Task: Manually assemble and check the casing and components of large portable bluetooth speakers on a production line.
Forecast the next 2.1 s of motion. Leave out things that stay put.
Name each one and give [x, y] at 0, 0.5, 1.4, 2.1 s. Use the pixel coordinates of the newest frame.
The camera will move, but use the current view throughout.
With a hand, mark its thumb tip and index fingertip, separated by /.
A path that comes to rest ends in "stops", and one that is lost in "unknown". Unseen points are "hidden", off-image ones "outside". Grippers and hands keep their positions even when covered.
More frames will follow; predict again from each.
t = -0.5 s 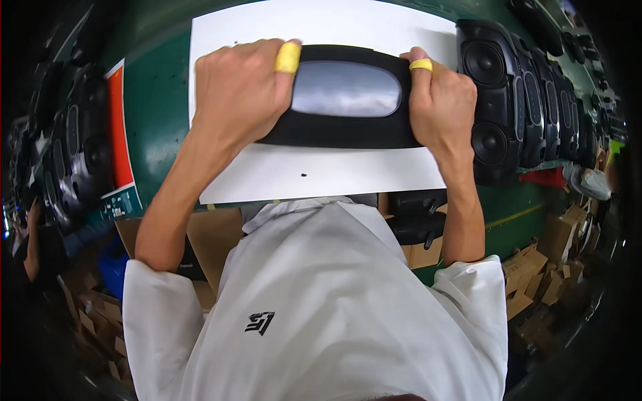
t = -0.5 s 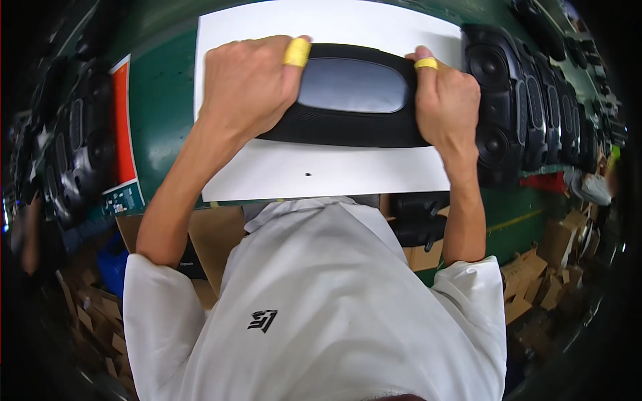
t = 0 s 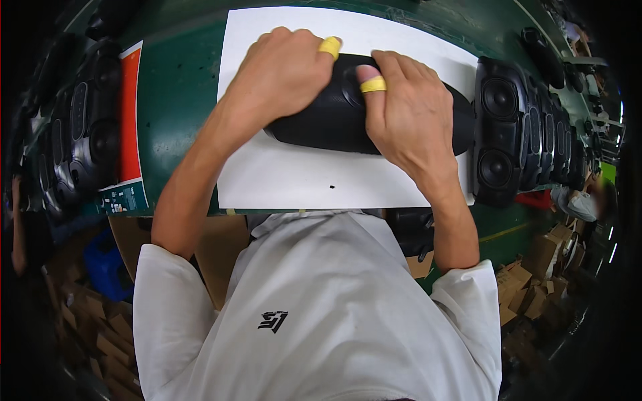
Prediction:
black fabric-covered portable speaker: [359, 104] [372, 115] outside outside
left hand: [325, 45]/[309, 58] [325, 66]/[322, 66] outside outside
right hand: [365, 75]/[382, 57] [372, 93]/[388, 67] [547, 3]/[538, 5] unknown

